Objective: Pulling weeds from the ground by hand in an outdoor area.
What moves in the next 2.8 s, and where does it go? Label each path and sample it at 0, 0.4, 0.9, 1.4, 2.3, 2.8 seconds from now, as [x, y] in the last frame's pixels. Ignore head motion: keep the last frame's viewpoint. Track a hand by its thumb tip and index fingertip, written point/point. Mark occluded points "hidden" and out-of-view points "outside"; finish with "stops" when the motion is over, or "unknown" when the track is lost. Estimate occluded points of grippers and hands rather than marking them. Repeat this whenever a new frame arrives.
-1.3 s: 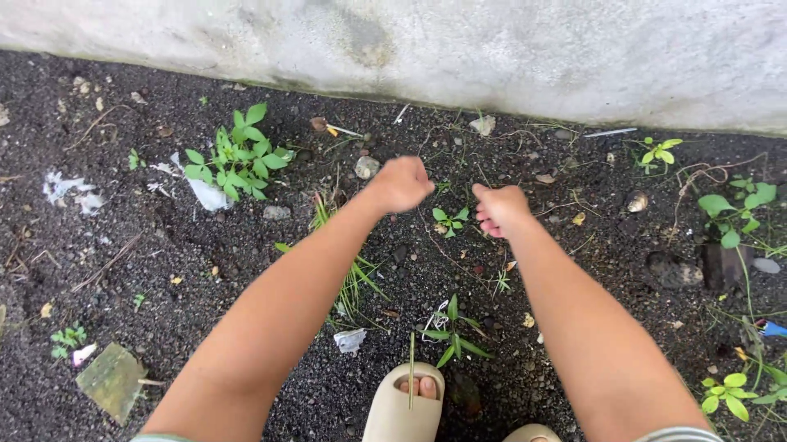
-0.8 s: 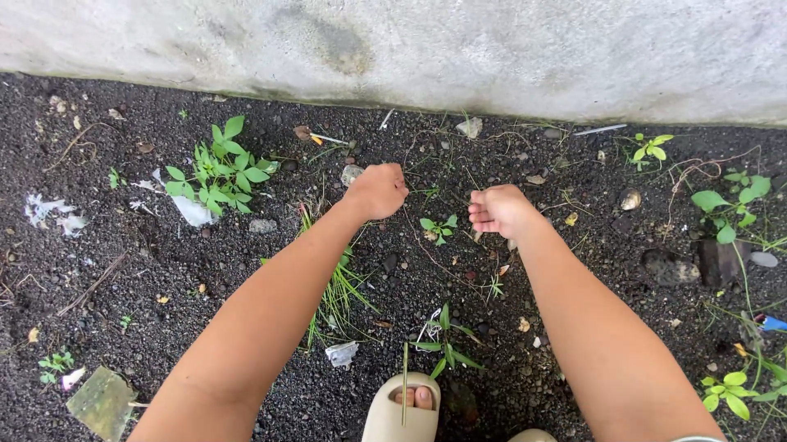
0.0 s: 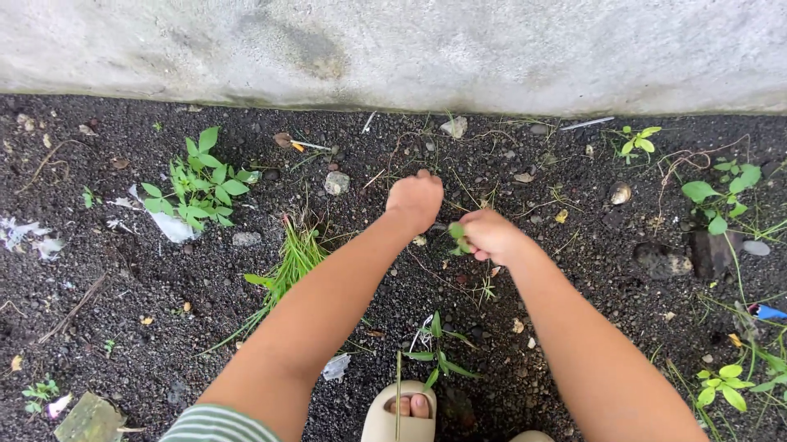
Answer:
small broad-leaved green weed: [459, 238] [493, 226] [418, 179] [395, 163] [272, 184] [204, 196]
left hand: [436, 206]/[425, 188] [423, 196]/[422, 197] [423, 147]/[428, 154] [393, 138]/[400, 141] [347, 108]/[348, 116] [194, 160]/[196, 165]
right hand: [452, 228]/[455, 240] [490, 203]/[485, 210] [433, 155]/[430, 159] [398, 142]/[395, 144] [446, 161]/[448, 149] [417, 190]/[411, 185]

